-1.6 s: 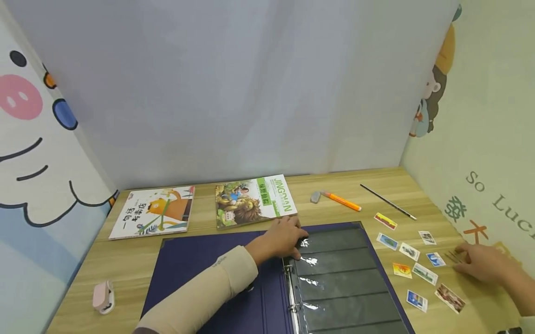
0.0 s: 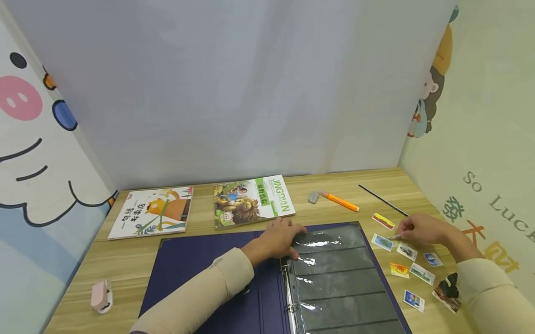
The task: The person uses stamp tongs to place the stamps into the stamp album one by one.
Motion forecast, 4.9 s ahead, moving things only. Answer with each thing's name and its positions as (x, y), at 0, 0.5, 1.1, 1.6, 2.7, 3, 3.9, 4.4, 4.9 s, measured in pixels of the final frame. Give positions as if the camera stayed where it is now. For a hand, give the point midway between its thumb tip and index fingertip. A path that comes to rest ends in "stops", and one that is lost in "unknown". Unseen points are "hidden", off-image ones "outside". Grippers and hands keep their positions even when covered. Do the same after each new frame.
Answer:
metal stamp tongs: (395, 238) (386, 218) (329, 212) (315, 230) (369, 213) (395, 216) (360, 208) (336, 229) (336, 236)
light blue landscape stamp: (382, 242) (371, 223) (317, 219) (307, 243) (306, 247) stops
long yellow and red stamp: (384, 221) (384, 221) (384, 221) (384, 221) (384, 221) (384, 221) (349, 213) (330, 236) (332, 245)
right hand: (389, 232) (381, 216) (327, 208) (313, 224) (365, 211) (390, 213) (356, 206) (334, 221) (333, 226)

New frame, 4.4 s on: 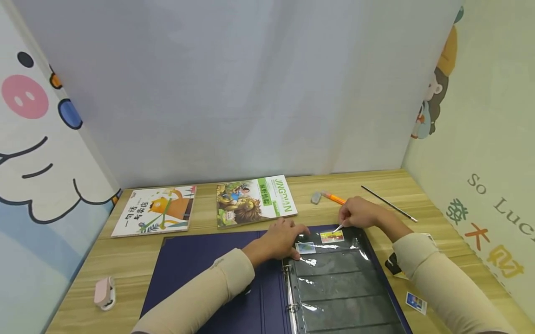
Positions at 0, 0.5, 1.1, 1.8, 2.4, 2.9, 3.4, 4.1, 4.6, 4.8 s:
metal stamp tongs: (338, 229) (338, 236) (374, 217) (421, 244) (406, 235) (347, 228) (320, 250) (330, 238) (397, 250) (407, 260)
white stamp with dark green figure: (409, 252) (409, 252) (409, 252) (409, 252) (396, 243) (339, 238) (316, 262) (316, 267) stops
left hand: (301, 240) (300, 241) (303, 245) (304, 263) stops
right hand: (336, 221) (335, 227) (369, 213) (413, 241) (398, 230) (344, 223) (318, 241) (327, 234) (389, 243) (400, 253)

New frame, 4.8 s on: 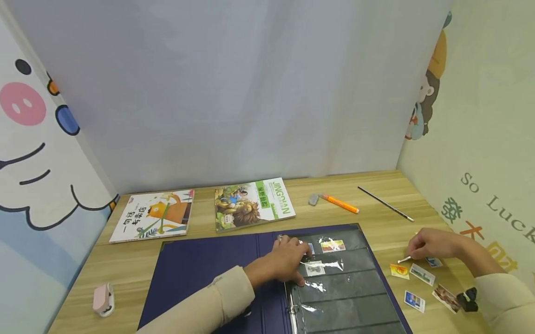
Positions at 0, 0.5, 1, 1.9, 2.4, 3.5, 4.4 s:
metal stamp tongs: (405, 259) (401, 255) (364, 228) (344, 252) (349, 241) (442, 242) (419, 232)
small yellow and orange stamp: (400, 271) (395, 266) (356, 237) (341, 265) stops
small white and gray-brown stamp: (423, 238) (423, 238) (423, 238) (423, 238) (423, 238) (423, 238) (404, 232)
left hand: (302, 265) (302, 265) (302, 265) (303, 265) (303, 262) (307, 287) (307, 286)
right hand: (397, 252) (394, 247) (361, 224) (341, 244) (345, 235) (432, 236) (411, 228)

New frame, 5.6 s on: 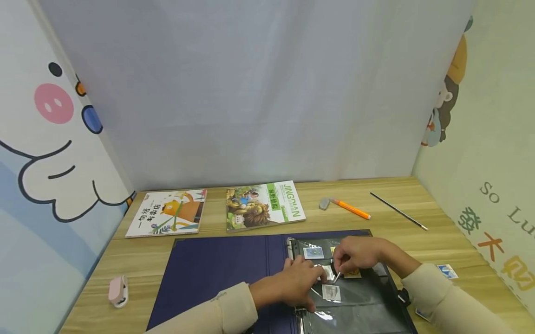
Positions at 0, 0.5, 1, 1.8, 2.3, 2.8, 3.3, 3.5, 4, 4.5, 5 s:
metal stamp tongs: (337, 276) (339, 274) (401, 267) (442, 278) (395, 253) (357, 272) (360, 280) (370, 260) (441, 255) (465, 268) (462, 269)
long white and green stamp: (436, 285) (436, 285) (436, 285) (434, 287) (389, 263) (354, 283) (358, 295) stops
left hand: (314, 289) (314, 289) (315, 289) (315, 288) (315, 289) (315, 289) (315, 289) (317, 286) (321, 314) stops
right hand: (334, 265) (336, 263) (395, 258) (433, 270) (390, 246) (354, 261) (356, 268) (365, 252) (432, 250) (456, 261) (454, 262)

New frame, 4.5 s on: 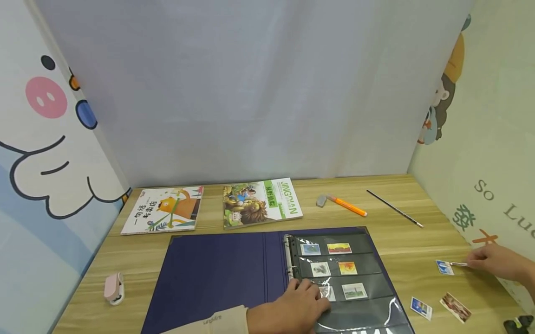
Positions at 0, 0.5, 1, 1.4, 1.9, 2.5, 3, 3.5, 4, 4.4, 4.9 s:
metal stamp tongs: (459, 264) (456, 265) (406, 253) (353, 271) (335, 301) (341, 289) (413, 280) (431, 296) (381, 269) (368, 298) (371, 294)
small blue and white stamp: (445, 267) (442, 265) (395, 259) (347, 283) (333, 316) stops
dark blue stamp with white border: (421, 309) (421, 309) (421, 309) (421, 309) (421, 309) (421, 309) (421, 309) (421, 305) (372, 279) (366, 312) (367, 318)
right hand: (450, 257) (448, 259) (399, 247) (350, 260) (330, 286) (339, 278) (406, 270) (423, 284) (376, 260) (363, 284) (368, 280)

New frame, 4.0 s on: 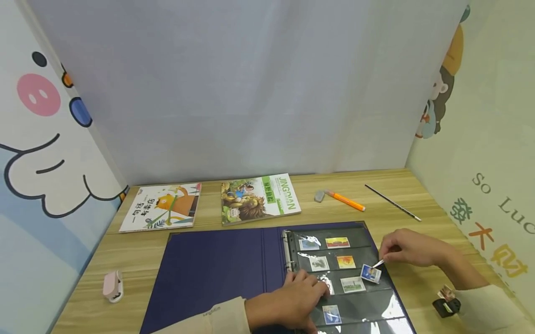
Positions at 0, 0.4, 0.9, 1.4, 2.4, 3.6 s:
metal stamp tongs: (379, 263) (366, 293) (369, 288) (431, 272) hidden (351, 319)
dark blue stamp with white border: (370, 274) (364, 306) (365, 312) stops
long brown stamp: (446, 294) (446, 294) (446, 294) (446, 294) hidden (351, 333)
left hand: (316, 307) (315, 307) (317, 307) (324, 322) (329, 327) (330, 327)
right hand: (374, 255) (361, 278) (366, 274) (423, 264) unknown

